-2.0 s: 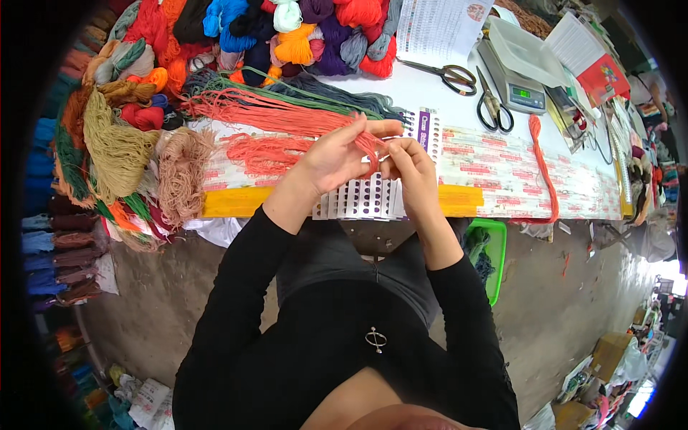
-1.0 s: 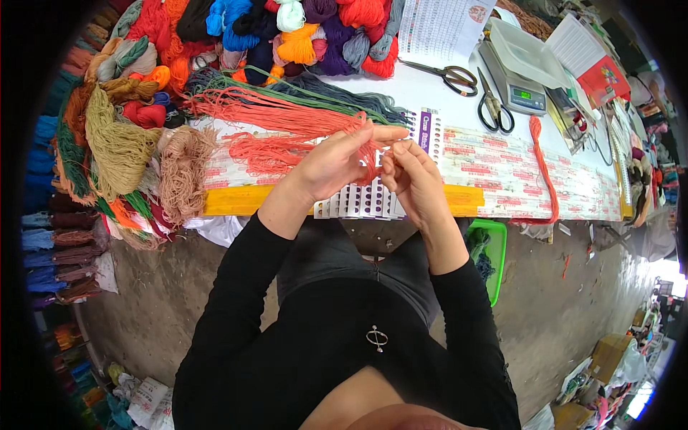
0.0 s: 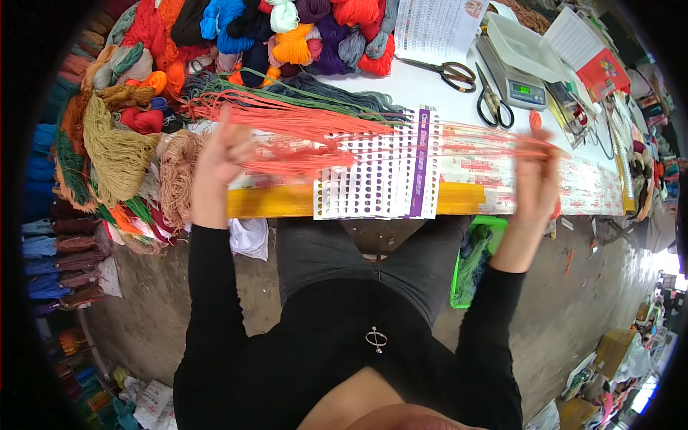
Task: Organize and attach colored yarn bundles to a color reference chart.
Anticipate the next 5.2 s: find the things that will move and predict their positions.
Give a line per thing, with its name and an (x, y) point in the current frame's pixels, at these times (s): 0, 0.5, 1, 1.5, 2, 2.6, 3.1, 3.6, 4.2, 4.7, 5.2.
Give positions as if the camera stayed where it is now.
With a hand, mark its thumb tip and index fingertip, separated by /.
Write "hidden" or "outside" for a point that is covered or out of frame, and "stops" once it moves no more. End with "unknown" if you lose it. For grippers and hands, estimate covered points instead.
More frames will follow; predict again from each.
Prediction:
loose coral yarn bundle: (285, 159) (208, 157) (289, 152) (284, 153) (274, 140) (273, 140) (257, 139) (288, 143) (272, 141) (467, 184) (507, 272)
thin coral yarn strands: (473, 142) (586, 191) (489, 167) (492, 168) (423, 136) (317, 93) (296, 113) (296, 113) (296, 113) hidden hidden
left hand: (223, 110)/(224, 139) (117, 111)/(138, 88) (390, 123)/(403, 138) (409, 131)/(412, 136) (382, 85)/(395, 89) (230, 71)/(239, 68) (316, 100)/(326, 103) (385, 131)/(387, 127) (340, 118)/(343, 98) (197, 116)/(203, 78) (431, 223)/(450, 217)
right hand: (556, 152)/(553, 147) (623, 170)/(620, 164) (419, 132)/(417, 136) (416, 131)/(417, 131) (417, 132)/(421, 135) (404, 138)/(415, 129) (407, 139)/(417, 133) (407, 139)/(417, 136) (415, 130)/(414, 125) (577, 237)/(572, 232) (480, 271)/(475, 267)

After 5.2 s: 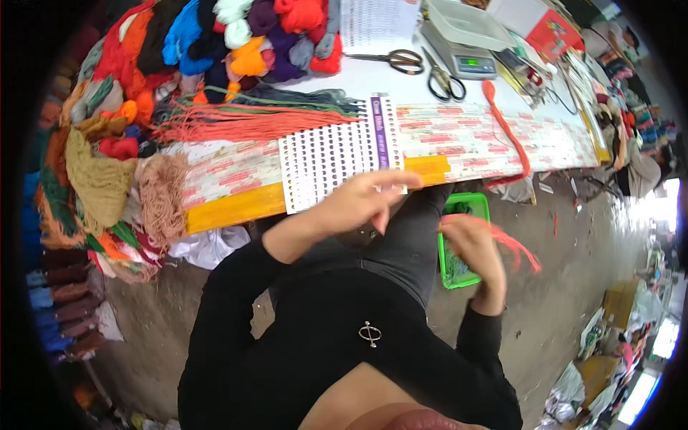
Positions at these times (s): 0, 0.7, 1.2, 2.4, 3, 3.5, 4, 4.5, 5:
loose coral yarn bundle: (484, 228) (445, 213) (463, 169) (444, 192) (454, 233) (498, 212) (513, 251) (483, 241) (451, 248)
knotted coral yarn skein: (512, 137) (512, 137) (512, 137) (475, 196) (446, 239) (503, 224) (523, 256) (488, 247) (456, 255)
left hand: (392, 189)/(410, 182) (392, 225)/(413, 207) (420, 219)/(431, 210) (415, 206)/(427, 215) (416, 247)/(429, 246) (420, 278)/(446, 273) (369, 252)/(381, 247) (376, 259)/(383, 254) (344, 254)/(352, 247)
right hand: (456, 232)/(450, 231) (424, 227)/(422, 223) (462, 238)/(459, 242) (477, 207)/(478, 201) (416, 247)/(419, 227) (521, 243)/(517, 240) (556, 267)/(556, 263) (453, 251)/(455, 245) (436, 277)/(434, 273)

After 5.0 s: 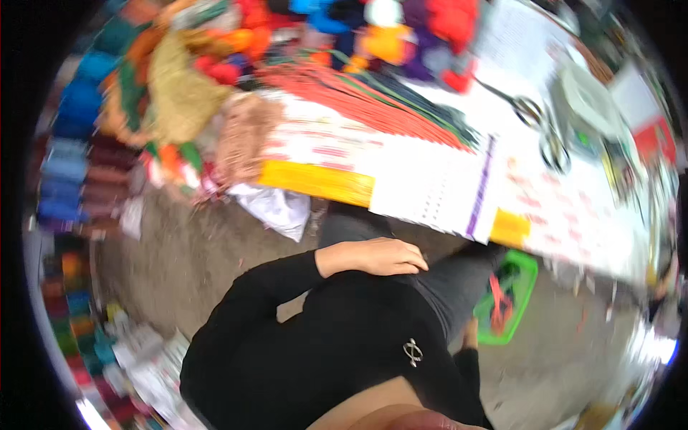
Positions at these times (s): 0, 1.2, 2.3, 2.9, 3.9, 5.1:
dark green yarn bundle: (131, 88) (134, 37) (120, 75) (354, 222) (344, 231) (244, 245)
left hand: (406, 275)/(414, 271) (141, 43)/(131, 45) (83, 77)/(87, 72) (339, 259)/(346, 242) (341, 235)/(342, 202) (243, 230)/(236, 209)
right hand: (454, 318)/(454, 314) (467, 299)/(464, 298) (490, 290)/(492, 286) (353, 232)/(342, 214) (360, 240)/(358, 221) (258, 278)/(256, 267)

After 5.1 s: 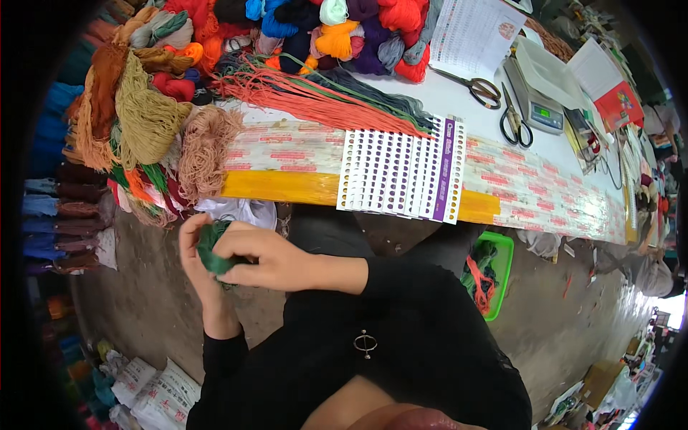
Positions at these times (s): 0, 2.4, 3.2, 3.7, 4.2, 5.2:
dark green yarn bundle: (218, 249) (229, 139) (274, 154) (258, 150) (239, 149) (259, 151)
thin dark green yarn strand: hidden hidden (356, 161) (404, 131) (515, 172) (453, 167)
left hand: (215, 234)/(207, 216) (226, 78)/(246, 89) (315, 122)/(346, 122) (200, 115)/(211, 130) (266, 108)/(290, 109) (338, 127)/(338, 136)
right hand: (229, 275)/(227, 265) (324, 135)/(317, 129) (379, 145)/(371, 155) (544, 145)/(540, 138) (458, 120)/(458, 114) (356, 134)/(359, 141)

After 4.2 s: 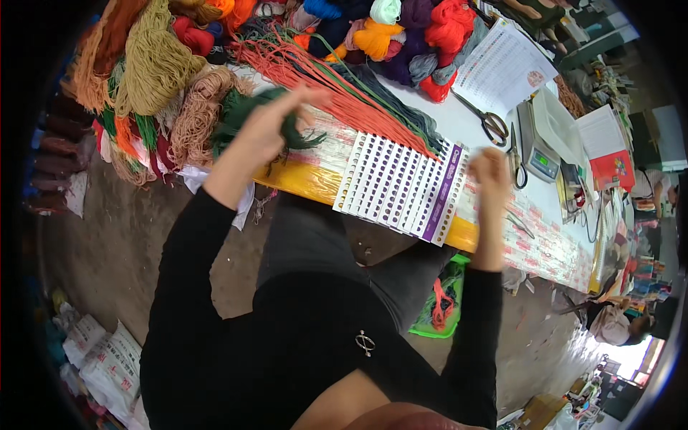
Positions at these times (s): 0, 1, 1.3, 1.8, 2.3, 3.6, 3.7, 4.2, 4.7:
dark green yarn bundle: (258, 120) (271, 126) (268, 123) (251, 119) (284, 130) (292, 131) (291, 131) (294, 127) (243, 139)
thin dark green yarn strand: (514, 218) (456, 196) (434, 184) (307, 103) (302, 97) stops
thin dark green yarn strand: hidden hidden hidden hidden hidden hidden hidden (360, 148) (530, 236)
left hand: (301, 87)/(324, 95) (358, 125)/(355, 135) (353, 114)/(363, 112) (235, 39)/(241, 44) (359, 109)/(387, 123) (362, 112)/(388, 129) (365, 117)/(389, 133) (341, 102)/(357, 130) (123, 78)/(139, 54)
right hand: (478, 157)/(479, 151) (372, 138)/(373, 145) (374, 136)/(373, 142) (373, 135)/(368, 144) (370, 137)/(363, 142) (380, 145)/(376, 145) (374, 146)/(372, 145) (373, 158)/(372, 158) (606, 260)/(600, 263)

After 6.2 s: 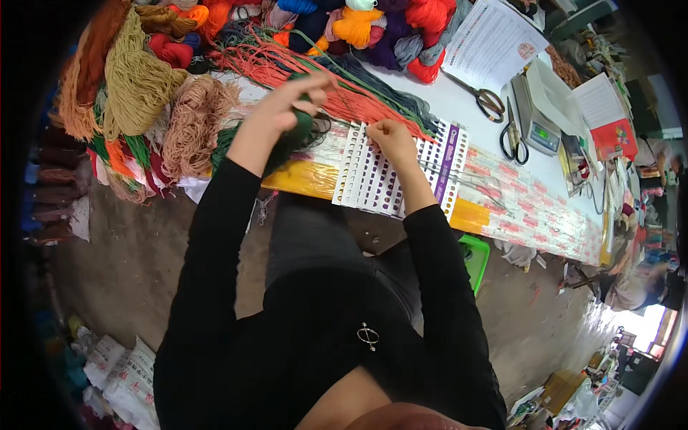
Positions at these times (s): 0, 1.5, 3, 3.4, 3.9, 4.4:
dark green yarn bundle: (282, 134) (268, 140) (271, 143) (219, 141) (267, 138) (266, 134)
thin dark green yarn strand: hidden hidden (472, 159) (530, 199) (473, 180) (472, 180)
left hand: (324, 75)/(332, 81) (338, 100)/(364, 111) (239, 79)/(255, 80) (140, 59)/(168, 32) (360, 122)/(367, 136) (363, 128)/(363, 135)
right hand: (370, 130)/(369, 136) (370, 126)/(360, 134) (548, 174)/(547, 171) (578, 180)/(576, 176) (382, 129)/(380, 137) (376, 129)/(375, 135)

